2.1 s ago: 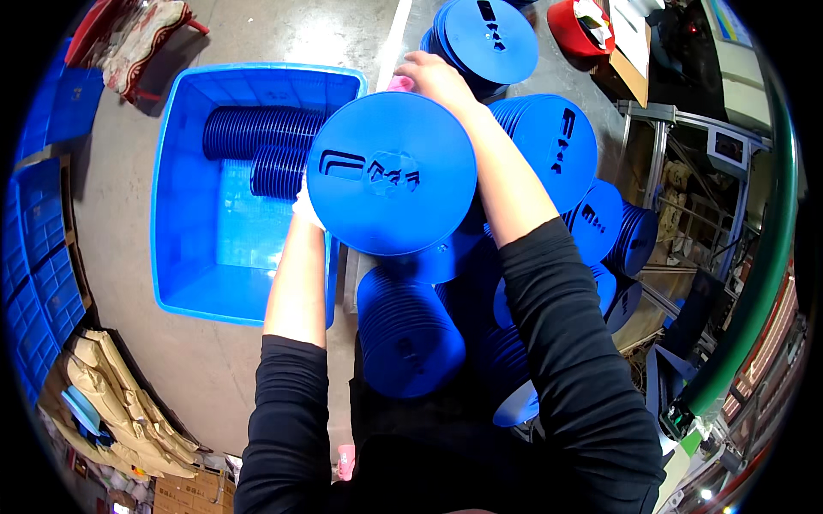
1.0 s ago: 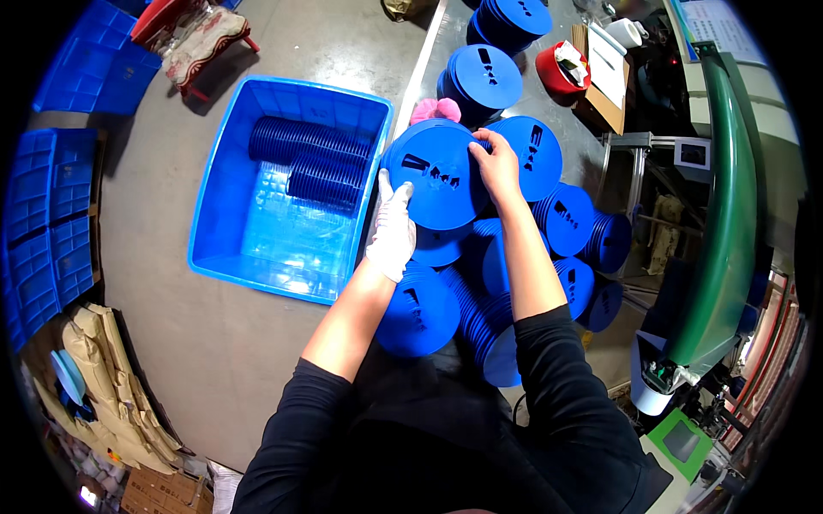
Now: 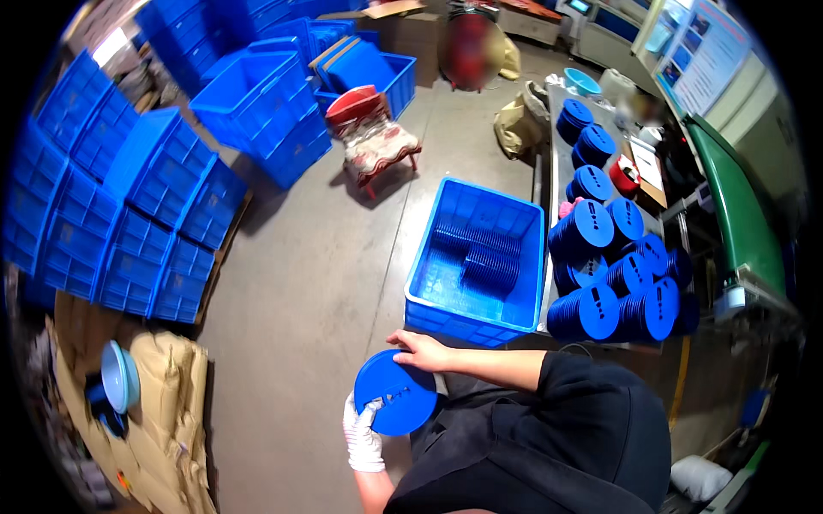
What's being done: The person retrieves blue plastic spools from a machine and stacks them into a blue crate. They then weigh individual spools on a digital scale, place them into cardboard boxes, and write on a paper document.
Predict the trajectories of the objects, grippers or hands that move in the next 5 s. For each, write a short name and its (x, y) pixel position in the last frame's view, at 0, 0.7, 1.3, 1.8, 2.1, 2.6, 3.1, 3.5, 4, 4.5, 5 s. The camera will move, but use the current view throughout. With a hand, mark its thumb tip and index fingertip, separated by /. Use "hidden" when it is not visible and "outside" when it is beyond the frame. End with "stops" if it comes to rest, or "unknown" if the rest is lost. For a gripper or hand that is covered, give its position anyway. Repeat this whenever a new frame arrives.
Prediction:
small blue plastic spool: (395, 392) (306, 36) outside outside outside outside outside outside outside outside outside
small blue plastic spool: (397, 396) (288, 34) outside outside outside outside outside outside outside outside outside
left hand: (377, 403)/(364, 385) (276, 70)/(267, 44) outside outside outside outside outside outside outside outside outside
right hand: (395, 357)/(390, 341) (375, 169)/(371, 153) (499, 189)/(503, 194) (529, 86)/(532, 90) (535, 81)/(536, 86) (564, 67)/(564, 70) (549, 20)/(549, 22) (537, 15)/(538, 17) outside outside outside

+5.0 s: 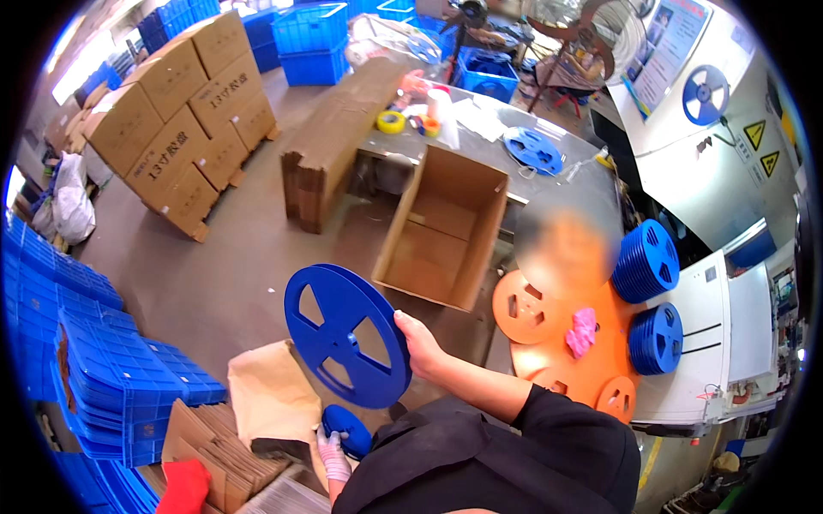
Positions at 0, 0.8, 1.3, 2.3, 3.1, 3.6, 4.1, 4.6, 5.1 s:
small blue plastic spool: (347, 430) (192, 284) (200, 134) (307, 23) (351, 1) outside outside outside outside
small blue plastic spool: (345, 434) (189, 287) (197, 134) (305, 23) (350, 1) outside outside outside outside
large blue three-window spool: (347, 337) (219, 137) (251, 86) outside outside outside outside outside outside
left hand: (337, 433)/(324, 420) (181, 282)/(172, 285) (197, 132)/(195, 126) (309, 16)/(311, 18) outside outside outside outside outside
right hand: (397, 312)/(379, 318) (275, 130)/(260, 138) (294, 89)/(284, 93) (310, 17)/(313, 11) (380, 2)/(382, 2) (385, 4)/(388, 6) (395, 4)/(398, 5) (410, 13)/(412, 15) (406, 11)/(409, 14)

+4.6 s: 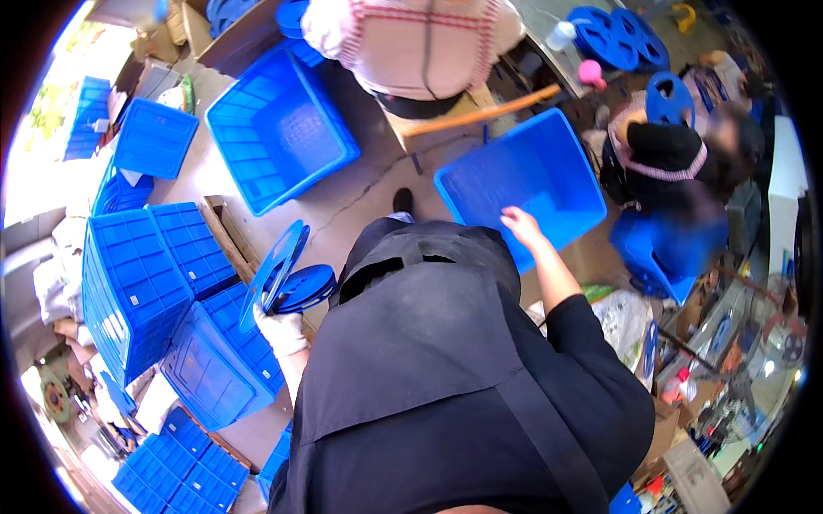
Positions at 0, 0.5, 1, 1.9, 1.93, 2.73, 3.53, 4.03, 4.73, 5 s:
small blue plastic spool: (304, 287) (289, 217) (298, 215) (290, 222) (290, 228) (335, 257) hidden hidden hidden hidden
small blue plastic spool: (305, 294) (290, 223) (299, 222) (288, 227) (289, 234) (337, 261) hidden hidden hidden hidden
large blue three-window spool: (274, 275) (260, 198) (268, 194) (271, 200) (270, 207) (308, 241) hidden hidden hidden hidden
left hand: (259, 301)/(267, 291) (248, 221)/(260, 211) (256, 208)/(266, 203) (247, 210)/(259, 202) (244, 218)/(256, 211) (282, 271)/(294, 265) outside (419, 6)/outside (388, 35)/(384, 26) (403, 26)/(399, 16)
right hand: (500, 218)/(502, 210) (500, 233)/(504, 226) (498, 257)/(501, 251) (610, 122)/(613, 112) (613, 111)/(617, 99) outside outside outside outside outside

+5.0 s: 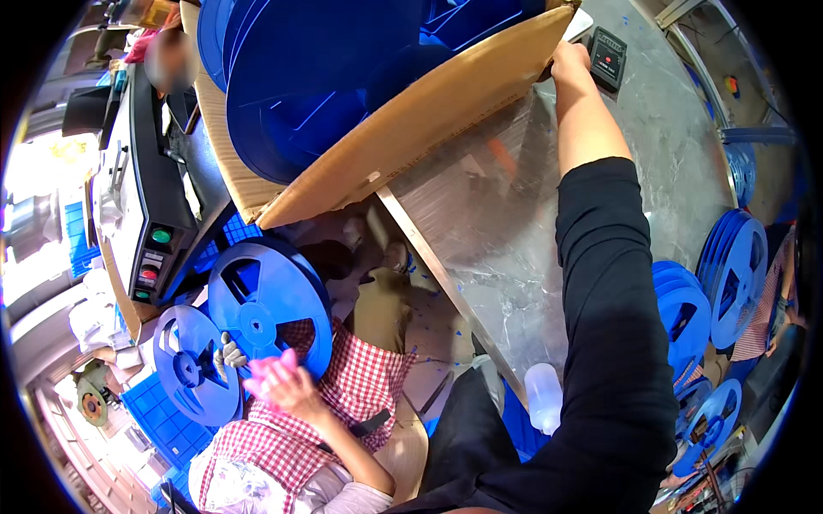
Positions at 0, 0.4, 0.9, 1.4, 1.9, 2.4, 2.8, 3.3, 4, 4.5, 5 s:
small blue plastic spool: hidden hidden hidden hidden (317, 507) outside outside outside (293, 513) outside outside
large blue three-window spool: hidden (135, 374) outside outside (304, 502) outside outside outside (277, 513) (264, 513) outside
white digital scale: (575, 28) (620, 94) (610, 346) hidden outside outside (219, 503) (230, 477) (234, 471) stops
left hand: (294, 364)/(282, 358) (314, 448)/(300, 440) outside outside outside/(315, 510) outside outside outside outside outside outside
right hand: (542, 33)/(558, 45) (624, 103)/(648, 109) (642, 342)/(634, 318) unknown

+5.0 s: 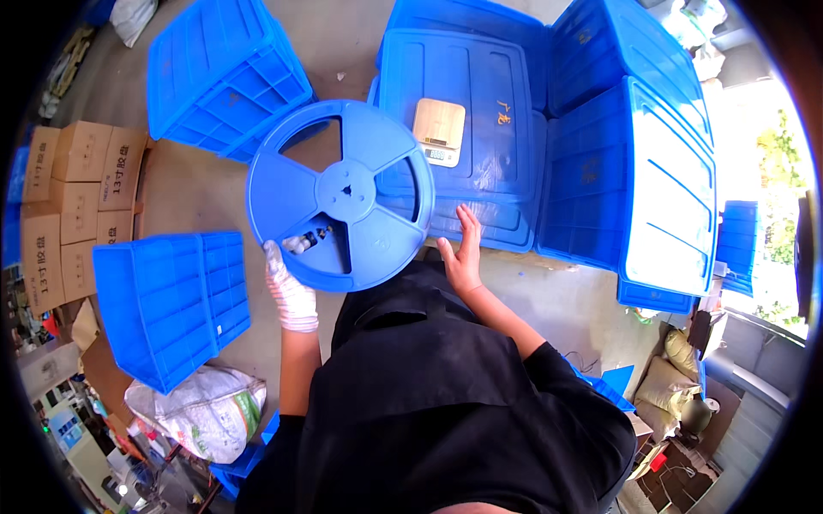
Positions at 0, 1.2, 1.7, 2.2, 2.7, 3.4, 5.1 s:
small blue plastic spool: (321, 244) (282, 252) (297, 290) (295, 310) (301, 314) (301, 289) (362, 227)
small blue plastic spool: hidden (275, 256) (293, 294) (293, 315) (299, 319) (297, 291) (362, 228)
large blue three-window spool: (341, 194) (402, 185) (483, 143) (442, 114) (444, 123) (441, 129) (493, 90)
left hand: (265, 245)/(290, 242) (261, 236)/(272, 232) (290, 288)/(287, 276) (284, 316)/(276, 301) (288, 325)/(281, 309) (293, 293)/(269, 279) (330, 241)/(337, 235)
right hand: (435, 240)/(453, 210) (425, 274)/(426, 254) (462, 218)/(473, 203) (405, 172)/(418, 161) (405, 171)/(416, 161) (408, 264)/(408, 248) (492, 102)/(493, 81)

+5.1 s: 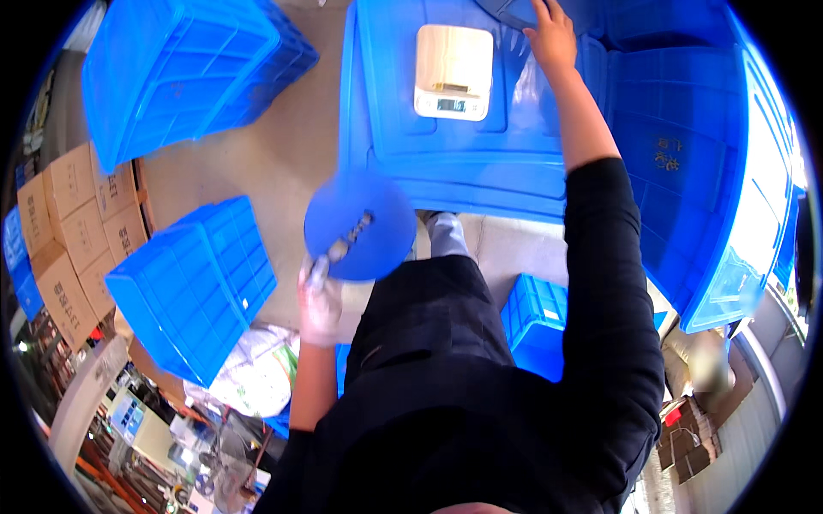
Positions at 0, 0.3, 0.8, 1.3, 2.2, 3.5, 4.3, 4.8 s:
small blue plastic spool: (360, 226) (382, 178) (393, 186) (453, 67) (452, 59) (518, 184) (458, 238) (413, 259)
small blue plastic spool: (360, 231) (381, 183) (391, 190) (354, 219) (374, 234) (432, 68) (450, 56) (450, 56)
large blue three-window spool: (527, 10) (539, 25) (539, 25) (539, 25) (539, 25) (539, 25) hidden hidden
left hand: (321, 260)/(330, 246) (346, 212)/(345, 194) (356, 208)/(355, 191) (328, 242)/(327, 230) (349, 253)/(346, 242) (394, 88)/(397, 73) (387, 70)/(381, 63) (392, 272)/(392, 260)
right hand: (526, 26)/outside (424, 213)/(418, 169) (430, 231)/(398, 194) (459, 111)/(444, 65) (468, 238)/(478, 214) (546, 207)/(548, 209) (492, 254)/(491, 256) (449, 259)/(450, 262)

